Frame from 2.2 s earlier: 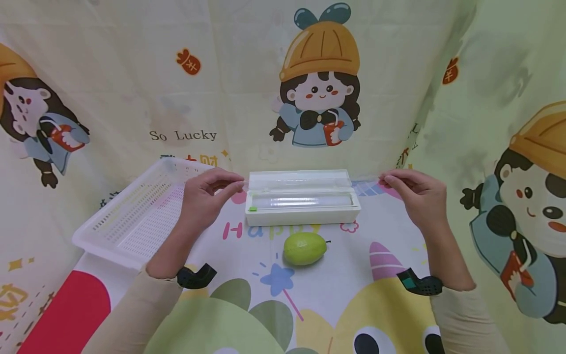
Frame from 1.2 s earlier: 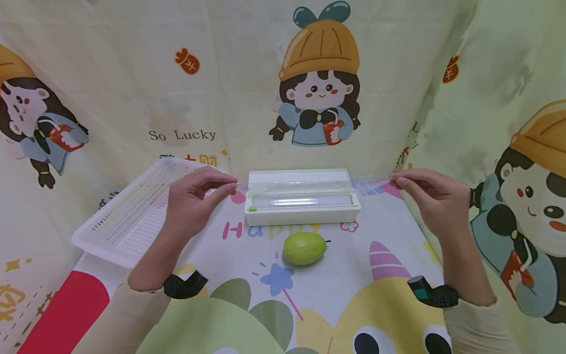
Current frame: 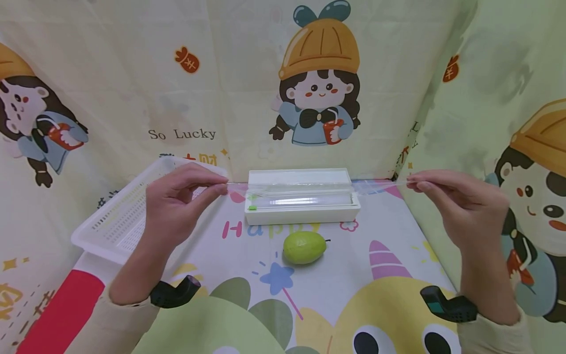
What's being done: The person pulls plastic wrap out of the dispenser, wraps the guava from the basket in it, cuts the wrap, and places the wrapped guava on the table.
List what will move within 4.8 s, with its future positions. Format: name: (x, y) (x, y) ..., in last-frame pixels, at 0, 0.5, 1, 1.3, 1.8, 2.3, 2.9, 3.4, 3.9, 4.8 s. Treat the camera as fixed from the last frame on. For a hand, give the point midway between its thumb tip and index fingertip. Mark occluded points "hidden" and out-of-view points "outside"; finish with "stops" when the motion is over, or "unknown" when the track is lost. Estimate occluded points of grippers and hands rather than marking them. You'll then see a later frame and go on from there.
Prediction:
clear plastic wrap sheet: (311, 189) (312, 191) (313, 194) (313, 196) (312, 202) (311, 208) (310, 216) (308, 226) (308, 231) (305, 233)
left hand: (221, 187) (215, 186) (218, 188) (221, 190) (226, 192) (235, 200) (239, 214) (243, 218) (249, 223) (252, 230)
right hand: (423, 184) (434, 188) (435, 190) (431, 188) (421, 189) (409, 193) (395, 204) (389, 211) (378, 217) (361, 223)

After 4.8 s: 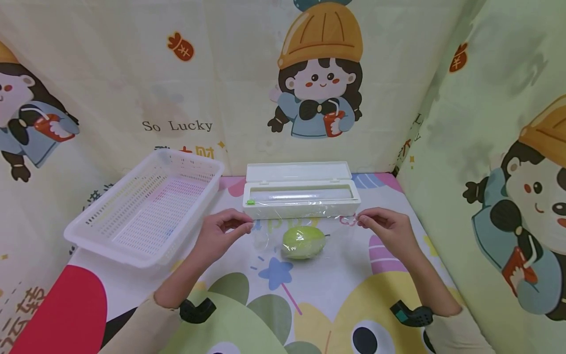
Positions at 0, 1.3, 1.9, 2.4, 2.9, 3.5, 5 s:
left hand: (250, 227) (254, 240) (262, 249) (259, 238) (260, 232) stops
right hand: (362, 220) (360, 209) (354, 199) (348, 197) (339, 224) (321, 272) (306, 244)

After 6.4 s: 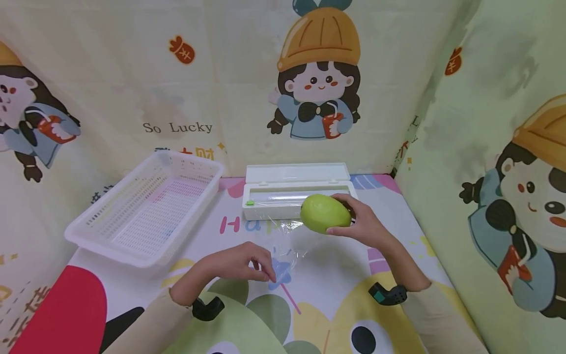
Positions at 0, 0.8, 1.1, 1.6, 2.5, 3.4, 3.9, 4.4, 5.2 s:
green guava: (325, 213) (310, 225) (308, 228) (302, 230) (295, 233) (299, 246) (291, 248) stops
clear plastic wrap sheet: (296, 238) (297, 255) (297, 255) (297, 255) (297, 255) (303, 252) (293, 251) stops
left hand: (269, 285) (265, 285) (276, 246) (293, 231) (290, 232) (297, 246) (291, 246) (273, 259) (266, 305)
right hand: (329, 216) (313, 227) (311, 230) (304, 233) (331, 241) (332, 264) (306, 252) (304, 247) (305, 246)

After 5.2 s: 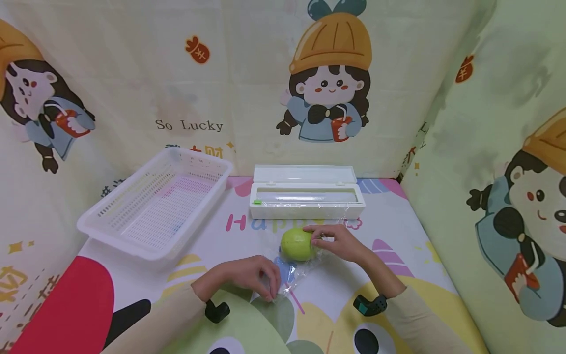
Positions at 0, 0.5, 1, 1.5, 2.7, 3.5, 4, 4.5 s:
green guava: (300, 245) (301, 245) (301, 235) (300, 231) (301, 229) (297, 236) stops
clear plastic wrap sheet: (296, 252) (299, 244) (303, 234) stops
left hand: (271, 303) (266, 270) (261, 240) (257, 224) (259, 227) (261, 210) (262, 218) (261, 226)
right hand: (311, 246) (325, 241) (347, 235) (354, 228) (356, 228) (346, 215) (344, 218) (343, 227)

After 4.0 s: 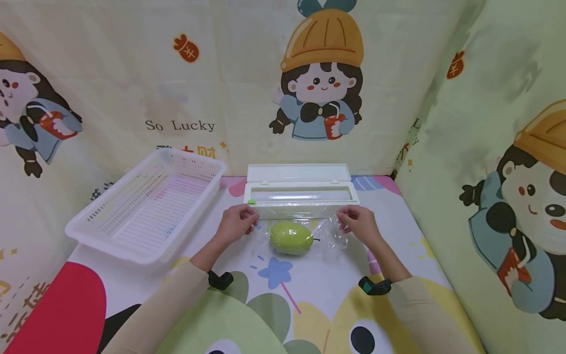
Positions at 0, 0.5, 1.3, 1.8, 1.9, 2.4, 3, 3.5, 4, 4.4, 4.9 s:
left hand: (256, 218) (255, 226) (259, 225) (262, 222) (263, 222) (260, 231) (256, 228) (254, 225) (258, 225) (258, 224) (261, 239)
right hand: (339, 216) (338, 225) (335, 223) (336, 226) (336, 226) (334, 226) (335, 228) (336, 226) (343, 223) (340, 218) (330, 240)

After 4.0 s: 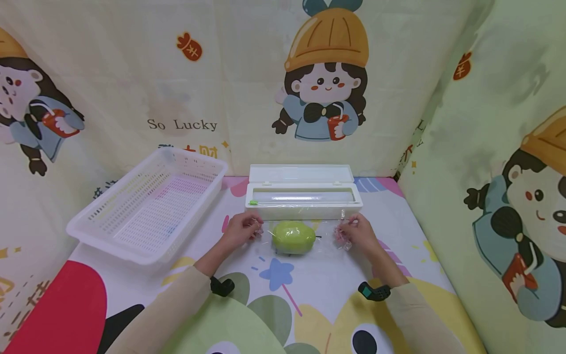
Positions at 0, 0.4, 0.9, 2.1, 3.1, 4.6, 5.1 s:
left hand: (260, 225) (260, 224) (263, 239) (261, 239) (262, 231) (284, 240) (283, 235)
right hand: (346, 225) (342, 220) (333, 242) (338, 233) (337, 227) (308, 237) (301, 237)

